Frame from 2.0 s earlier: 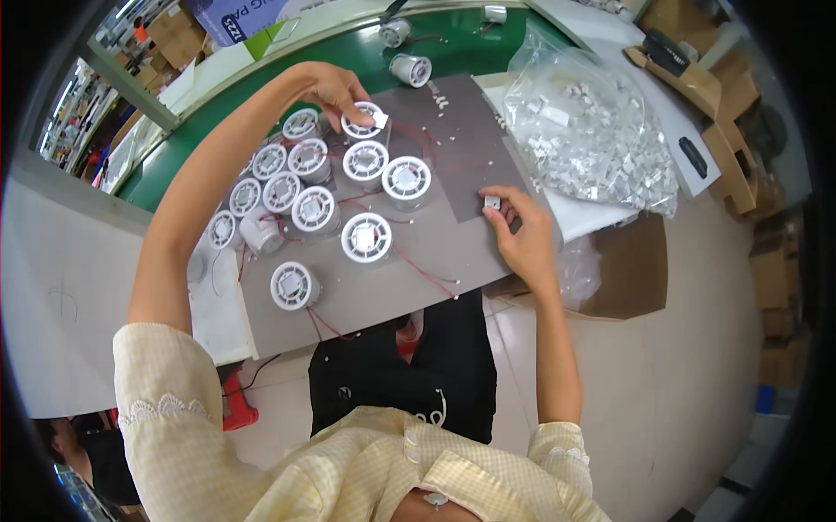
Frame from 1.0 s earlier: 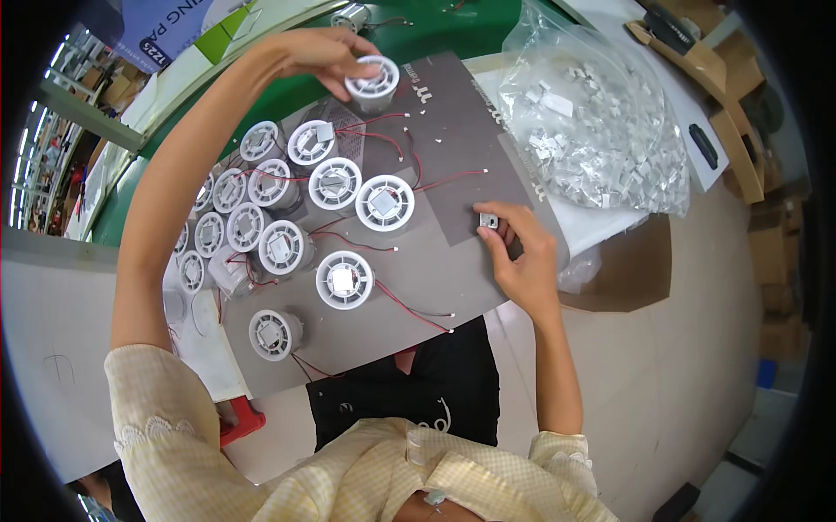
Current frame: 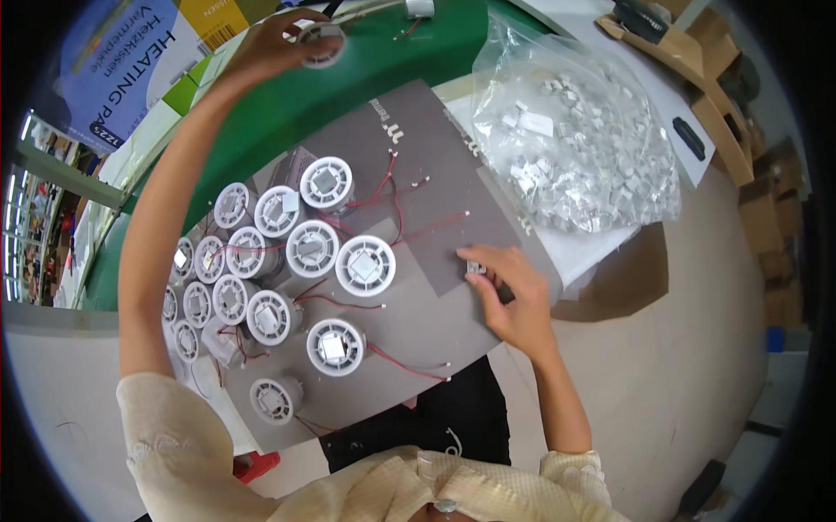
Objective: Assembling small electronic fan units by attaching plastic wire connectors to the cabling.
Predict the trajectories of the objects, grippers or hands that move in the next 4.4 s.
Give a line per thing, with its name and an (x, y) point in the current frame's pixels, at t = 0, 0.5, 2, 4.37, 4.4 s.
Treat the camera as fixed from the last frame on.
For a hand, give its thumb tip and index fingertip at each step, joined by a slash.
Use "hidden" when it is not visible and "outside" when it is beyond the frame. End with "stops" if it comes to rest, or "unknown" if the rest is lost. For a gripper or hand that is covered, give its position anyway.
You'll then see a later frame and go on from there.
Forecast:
white round fan unit with wires: (320, 44) (490, 329) hidden (392, 325) (392, 325)
small white plastic connector: (475, 268) (557, 242) (543, 270) (538, 287) (538, 289)
left hand: (332, 46)/(323, 24) (492, 316)/(474, 282) (444, 349)/(463, 287) (510, 306)/(507, 301) (511, 307)/(508, 302)
right hand: (474, 274)/(467, 254) (551, 244)/(552, 224) (535, 281)/(527, 246) (541, 304)/(540, 259) (541, 307)/(540, 262)

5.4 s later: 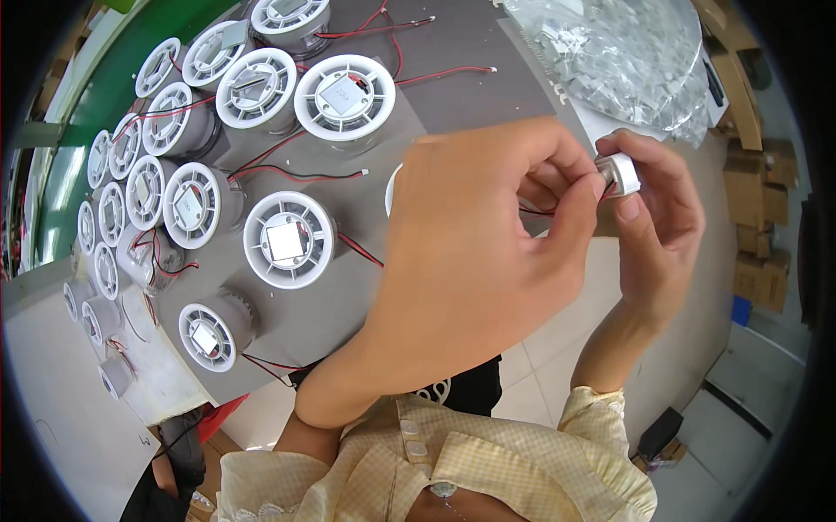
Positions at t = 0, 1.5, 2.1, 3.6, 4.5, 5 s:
white round fan unit with wires: (393, 193) (443, 181) (462, 218) (454, 221) (467, 297) (71, 150)
small white plastic connector: (618, 175) (526, 203) (517, 211) (524, 224) (595, 259) hidden
left hand: (581, 184)/(572, 180) (441, 235)/(476, 151) (459, 258)/(493, 172) (469, 266)/(473, 160) (455, 367)/(430, 262) (68, 171)/(49, 163)
right hand: (615, 200)/(619, 131) (543, 221)/(536, 187) (518, 224)/(526, 191) (504, 236)/(526, 195) (555, 247)/(565, 147) (622, 139)/(622, 75)

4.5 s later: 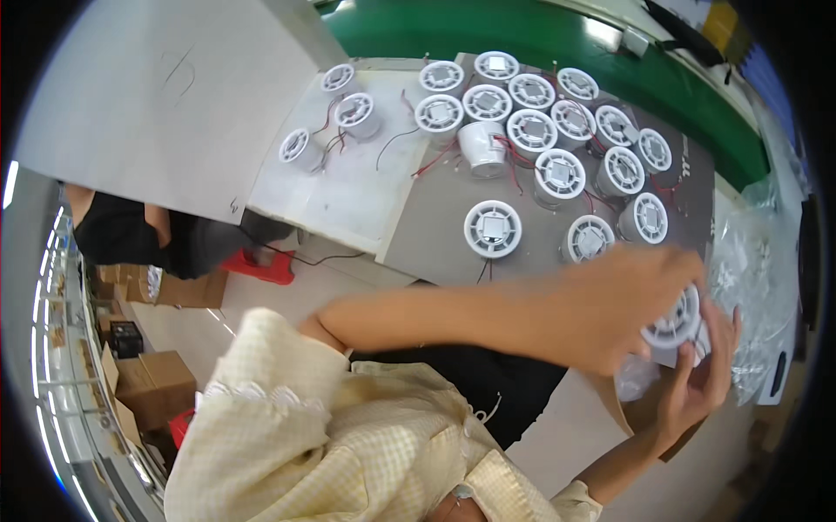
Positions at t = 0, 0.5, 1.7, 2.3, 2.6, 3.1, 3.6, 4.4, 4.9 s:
white round fan unit with wires: (670, 317) (389, 5) (440, 28) stops
white round fan unit with wires: (634, 42) (634, 42) (679, 176) (674, 283) (659, 268) (632, 243) stops
small white plastic connector: hidden hidden hidden (755, 259) (775, 286) (712, 343) (689, 322) (697, 349) (697, 345)
left hand: (639, 348)/(678, 293) (393, 16)/outside (668, 196)/(698, 154) (670, 288)/(683, 256) (641, 301)/(658, 296) (656, 286)/(672, 295) (654, 278)/(674, 279) (667, 318)/(680, 311) (688, 319)/(685, 311)
right hand: (680, 344)/(708, 307) (716, 344)/(738, 312) (726, 244)/(726, 231) (740, 245)/(753, 238) (763, 289)/(776, 275) (706, 353)/(718, 327) (693, 325)/(698, 311) (689, 355)/(708, 338) (692, 352)/(711, 335)

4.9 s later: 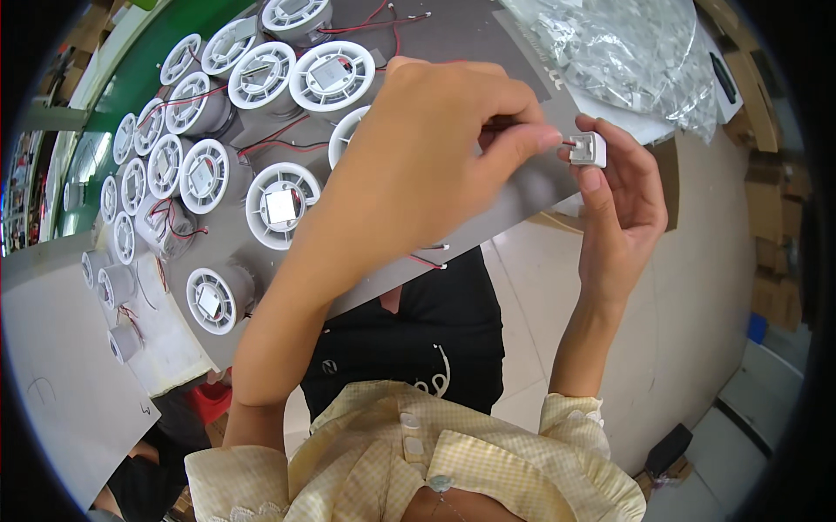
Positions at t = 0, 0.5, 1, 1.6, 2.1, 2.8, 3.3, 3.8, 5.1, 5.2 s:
white round fan unit with wires: (347, 136) (347, 136) (347, 136) (347, 136) hidden hidden hidden (416, 182) (105, 111) (123, 89)
small white plastic connector: (587, 149) (569, 144) (575, 155) (590, 157) (582, 162) (566, 168) (532, 158) (471, 183) (98, 100) (117, 84)
left hand: (532, 138)/(517, 131) (513, 135)/(505, 133) (510, 137)/(520, 121) (528, 175)/(516, 176) (528, 153)/(520, 149) (484, 170)/(484, 165) (448, 153)/(463, 136) (409, 229)/(439, 138) (98, 123)/(84, 120) (120, 107)/(109, 105)
right hand: (586, 167)/(598, 118) (561, 164)/(580, 114) (573, 174)/(571, 121) (575, 177)/(581, 130) (570, 189)/(589, 128) (559, 182)/(578, 128) (543, 178)/(545, 140) (492, 197)/(483, 164) (658, 129)/(675, 64) (657, 134)/(666, 77)

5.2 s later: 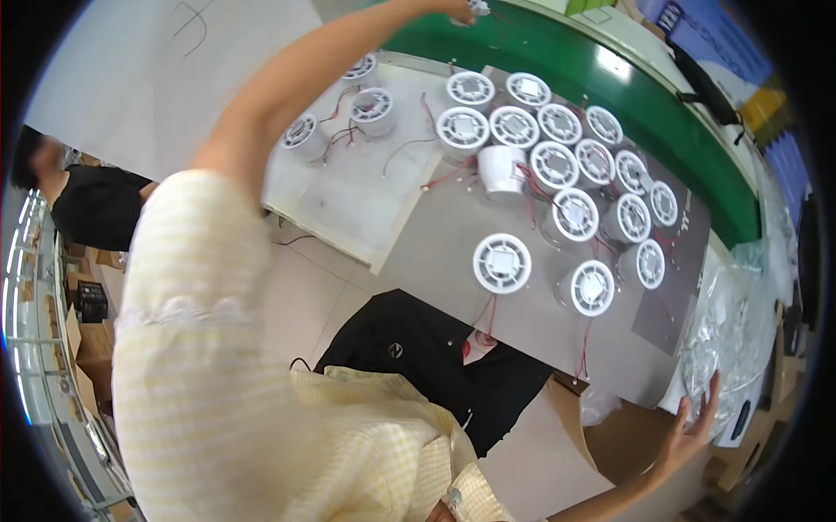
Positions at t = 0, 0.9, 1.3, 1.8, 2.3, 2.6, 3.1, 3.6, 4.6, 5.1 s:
white round fan unit with wires: (468, 12) (427, 13) stops
white round fan unit with wires: (304, 136) (290, 143) (239, 97) (619, 305) (630, 305) stops
small white plastic connector: hidden hidden hidden (706, 370) (672, 376) (675, 369) (682, 378) (688, 376) (683, 381) (680, 380)
left hand: (464, 23)/(457, 7) (301, 150)/(283, 142) (289, 100)/(272, 81) (612, 342)/(622, 328) (618, 330)/(631, 322) (652, 345)/(662, 341) (678, 364)/(675, 358) (674, 367)/(676, 364) (671, 377)/(670, 374) (672, 365)/(668, 365)
right hand: (691, 397)/(717, 376) (721, 273)/(727, 268) (739, 280)/(748, 268) (710, 376)/(723, 352) (673, 381)/(682, 354) (672, 379)/(683, 353) (685, 386)/(696, 364) (686, 385)/(702, 368) (677, 386)/(694, 374) (670, 385)/(693, 370)

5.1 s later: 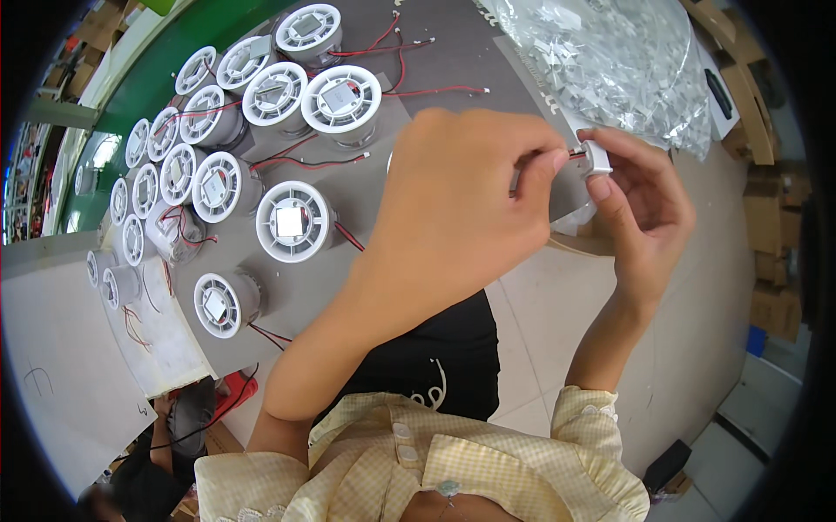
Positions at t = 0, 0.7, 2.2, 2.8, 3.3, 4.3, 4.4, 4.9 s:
white round fan unit with wires: (391, 164) (391, 164) (391, 164) (391, 164) (391, 164) (391, 164) (391, 164) (431, 201)
small white plastic connector: (593, 159) (593, 180) (581, 176) (603, 175) (572, 179) (506, 190) (505, 190) (482, 211)
left hand: (548, 159)/(546, 163) (550, 178)/(548, 176) (376, 398)/(365, 378) (236, 474)/(225, 468) (400, 513)/(392, 509) (467, 211)/(473, 178) (449, 218)/(452, 156) (449, 246)/(434, 162)
right hand: (584, 178)/(600, 129) (583, 198)/(592, 153) (580, 193)/(590, 155) (592, 193)/(605, 154) (560, 160)/(569, 126) (514, 202)/(508, 169) (514, 205)/(507, 171) (485, 234)/(485, 187)

